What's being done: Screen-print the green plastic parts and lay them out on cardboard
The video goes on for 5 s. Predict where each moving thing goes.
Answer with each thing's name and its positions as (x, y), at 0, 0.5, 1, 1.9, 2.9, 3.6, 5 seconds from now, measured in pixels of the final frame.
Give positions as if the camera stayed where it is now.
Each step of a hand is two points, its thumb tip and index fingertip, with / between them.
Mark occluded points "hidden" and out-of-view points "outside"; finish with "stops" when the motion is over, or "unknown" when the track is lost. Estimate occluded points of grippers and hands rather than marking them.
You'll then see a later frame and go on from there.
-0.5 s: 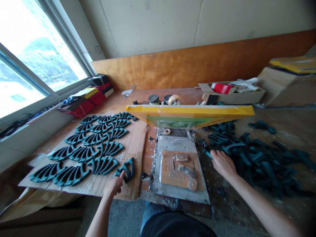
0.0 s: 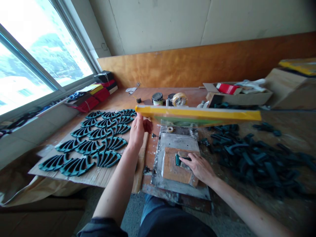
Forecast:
screen-printing frame with green mesh: (193, 117) (176, 164) (177, 162) (194, 112) (194, 112) (180, 153) (180, 156)
small ink squeegee: hidden (176, 142) (181, 159) hidden hidden (184, 130) (184, 130)
green plastic handle part: (182, 159) hidden hidden (184, 159) (122, 169) (119, 172) (119, 172)
left hand: (138, 113)/(151, 122) (152, 164)/(150, 157) (152, 164)/(151, 159) (143, 115)/(151, 115) (129, 162)/(129, 173) (143, 142)/(149, 144) (144, 145)/(150, 145)
right hand: (191, 163)/(181, 159) (182, 145)/(180, 140) (188, 163)/(184, 165) (190, 158)/(194, 160) (208, 154)/(205, 149) (204, 149)/(200, 146) (197, 129)/(197, 123)

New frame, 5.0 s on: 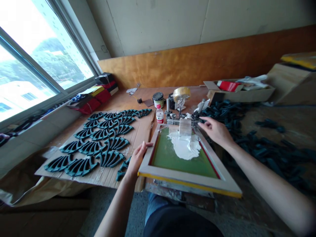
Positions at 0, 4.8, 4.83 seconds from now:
screen-printing frame with green mesh: (183, 155) (185, 148) (184, 153)
left hand: (146, 143)/(152, 144) (147, 135)/(153, 138) (148, 138)/(153, 141)

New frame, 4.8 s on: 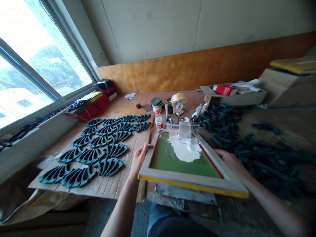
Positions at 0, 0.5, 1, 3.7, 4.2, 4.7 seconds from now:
screen-printing frame with green mesh: (185, 158) (180, 166) (179, 166) (191, 134) (179, 167) (179, 166)
small ink squeegee: (185, 132) (178, 146) (180, 169) (184, 120) (177, 147) (183, 166)
left hand: (148, 145)/(153, 148) (156, 164)/(154, 158) (156, 164)/(156, 160) (140, 128)/(152, 133) (155, 166)/(154, 160) (156, 166)/(155, 162)
right hand: (211, 150)/(207, 148) (185, 152)/(185, 149) (188, 170)/(185, 172) (197, 166)/(188, 162) (185, 152)/(182, 150) (191, 168)/(185, 168)

